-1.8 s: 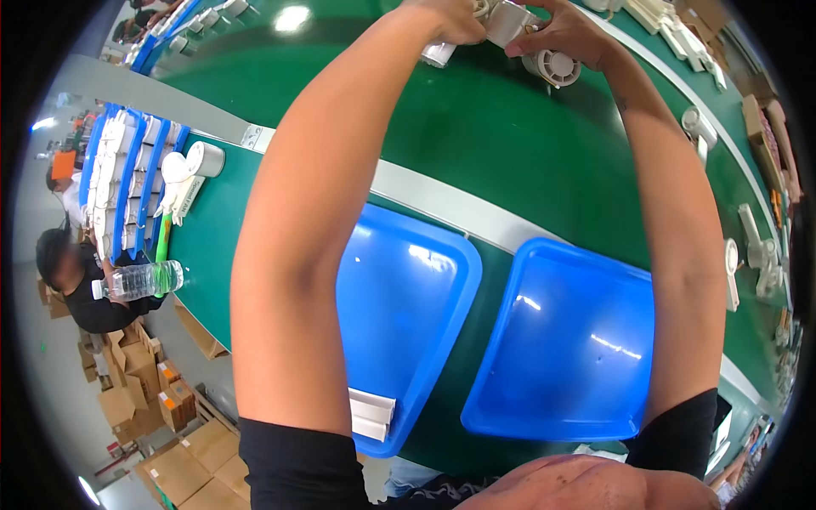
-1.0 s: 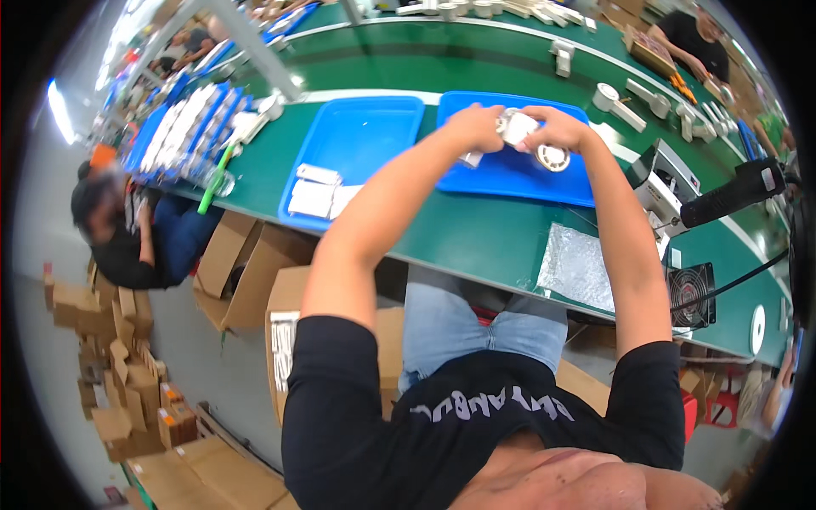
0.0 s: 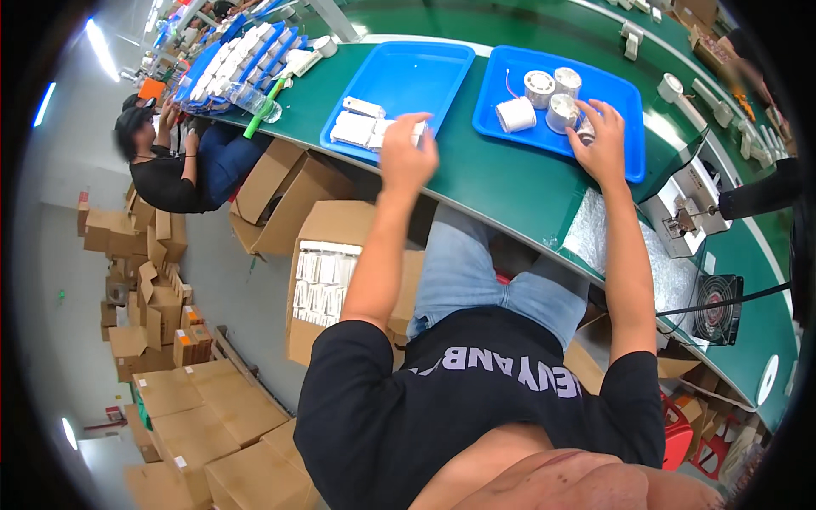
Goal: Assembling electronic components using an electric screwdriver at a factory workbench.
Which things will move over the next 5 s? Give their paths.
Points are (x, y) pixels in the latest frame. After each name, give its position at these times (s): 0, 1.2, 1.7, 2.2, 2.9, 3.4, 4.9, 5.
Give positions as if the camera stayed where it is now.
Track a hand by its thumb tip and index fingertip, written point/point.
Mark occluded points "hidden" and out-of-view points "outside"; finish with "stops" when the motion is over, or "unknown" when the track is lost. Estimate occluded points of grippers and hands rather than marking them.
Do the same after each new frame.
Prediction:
white cylindrical fan head: (515, 115) (518, 130) (572, 229) (586, 239) (585, 264) (594, 272) (589, 254) (592, 238)
white plastic handle shell: hidden (624, 234) (658, 234) (636, 243) (623, 252) (634, 254) (621, 264) (622, 240)
left hand: (436, 134)/(430, 114) (532, 157)/(520, 115) (564, 249)/(588, 213) (588, 261)/(607, 219) (585, 286)/(610, 235) (589, 289)/(614, 236) (596, 244)/(598, 240) (598, 220)/(596, 217)
right hand: (573, 127)/(579, 101) (608, 240)/(625, 216) (651, 242)/(672, 214) (622, 245)/(644, 234) (600, 260)/(622, 231) (608, 265)/(630, 237) (606, 287)/(635, 245) (684, 266)/(730, 255)

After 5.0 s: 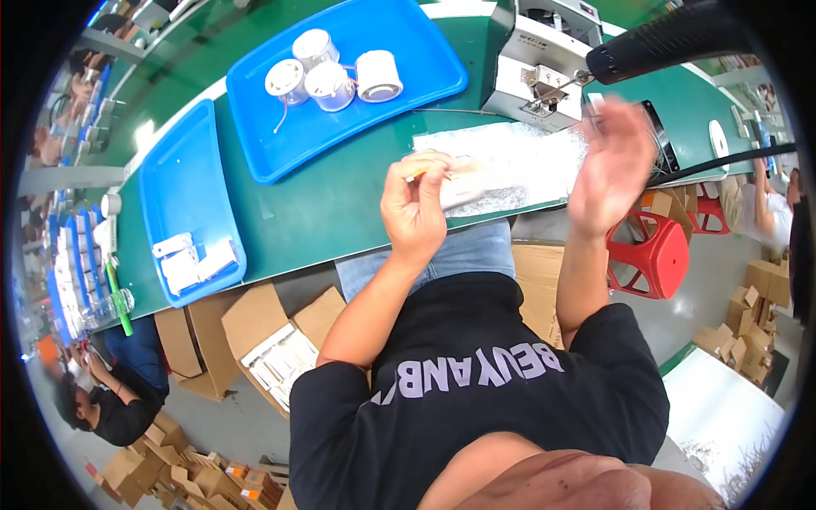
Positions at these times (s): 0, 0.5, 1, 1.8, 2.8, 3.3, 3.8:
white cylindrical fan head: (456, 189) (478, 175) (458, 168) stops
white plastic handle shell: (491, 172) (480, 133) (506, 166) (501, 145) (498, 144) (501, 145) (504, 146)
black electric screwdriver: (653, 45) (661, 65) (614, 37) (609, 77) (646, 86) (665, 92) (605, 95)
left hand: (449, 172)/(445, 170) (454, 137)/(452, 137) (446, 127)/(450, 133) (424, 131)/(437, 140) stops

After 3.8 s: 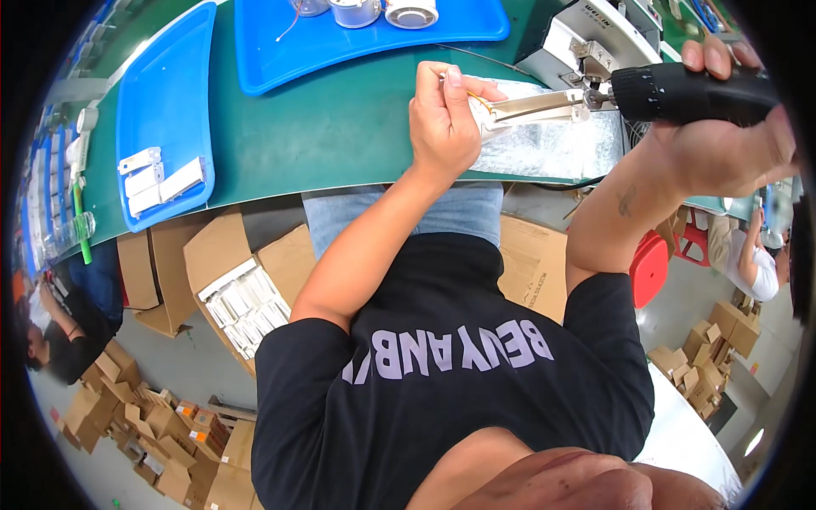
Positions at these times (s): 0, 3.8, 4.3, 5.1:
white cylindrical fan head: (411, 10) (411, 10) (411, 10) (461, 68)
white plastic handle shell: (139, 161) (134, 159) (451, 52) (567, 126)
black electric screwdriver: (689, 94) (708, 72) (722, 83) (722, 83)
left hand: (457, 69)/(464, 80) (162, 152)/(154, 136) (393, 52)/(398, 22) (458, 105)/outside

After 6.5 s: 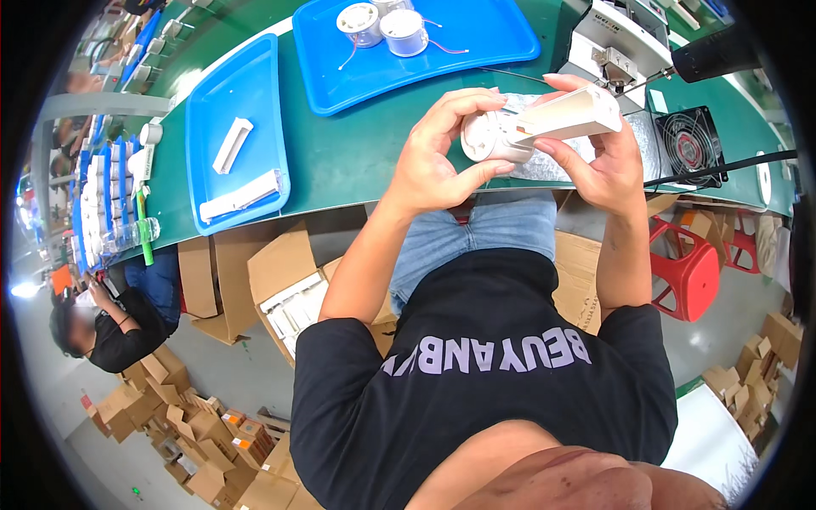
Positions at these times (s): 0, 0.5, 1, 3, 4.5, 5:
white cylindrical fan head: (495, 135) (511, 138) stops
white plastic handle shell: (567, 116) (554, 108) (527, 107) (559, 143) (546, 109) (534, 101)
black electric screwdriver: (717, 54) (717, 54) (717, 54) (697, 35) hidden hidden
left hand: (510, 170)/(501, 104) (524, 168)/(516, 107) (526, 160)/(511, 109) (518, 110)/(522, 113) (497, 96)/(500, 100) (495, 97)/(504, 104)
right hand: (540, 145)/(548, 94) (539, 138)/(546, 95) (521, 136)/(522, 96) unknown

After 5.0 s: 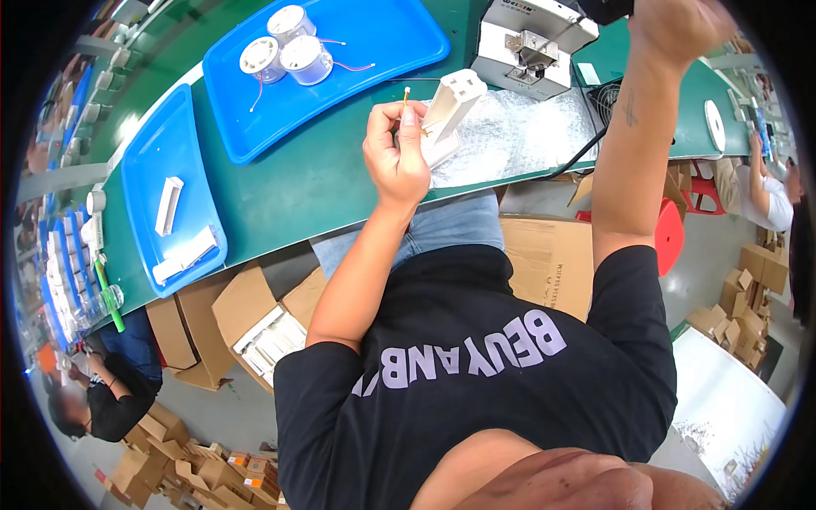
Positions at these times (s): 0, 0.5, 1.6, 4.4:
white cylindrical fan head: (436, 145) (443, 146) (444, 148) (407, 8)
white plastic handle shell: (450, 106) (469, 108) (482, 124) outside
black electric screwdriver: hidden (628, 24) (614, 77) (741, 161)
left hand: (409, 110)/(420, 115) (423, 115)/(426, 120) (433, 117)/(439, 121) outside

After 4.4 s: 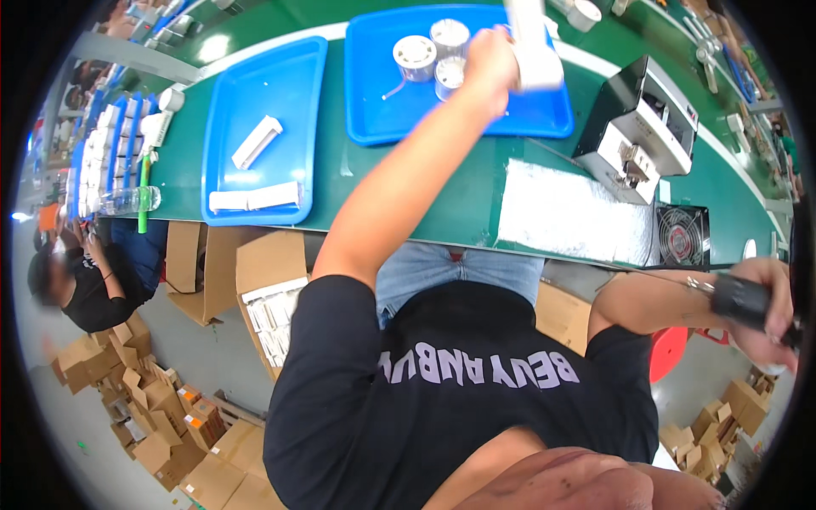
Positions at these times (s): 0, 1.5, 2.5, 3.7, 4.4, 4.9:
white cylindrical fan head: (414, 57) (414, 57) (389, 57) (504, 165) (531, 187) (535, 199)
white plastic handle shell: (256, 142) (508, 387) (563, 203) (577, 218) (586, 205) (574, 192)
black electric screwdriver: (752, 303) (741, 166) stops
left hand: (509, 32)/(524, 31) (387, 502)/outside (410, 76)/(400, 38) (502, 163)/(495, 131) (538, 218)/(536, 159) (536, 227)/(544, 177)

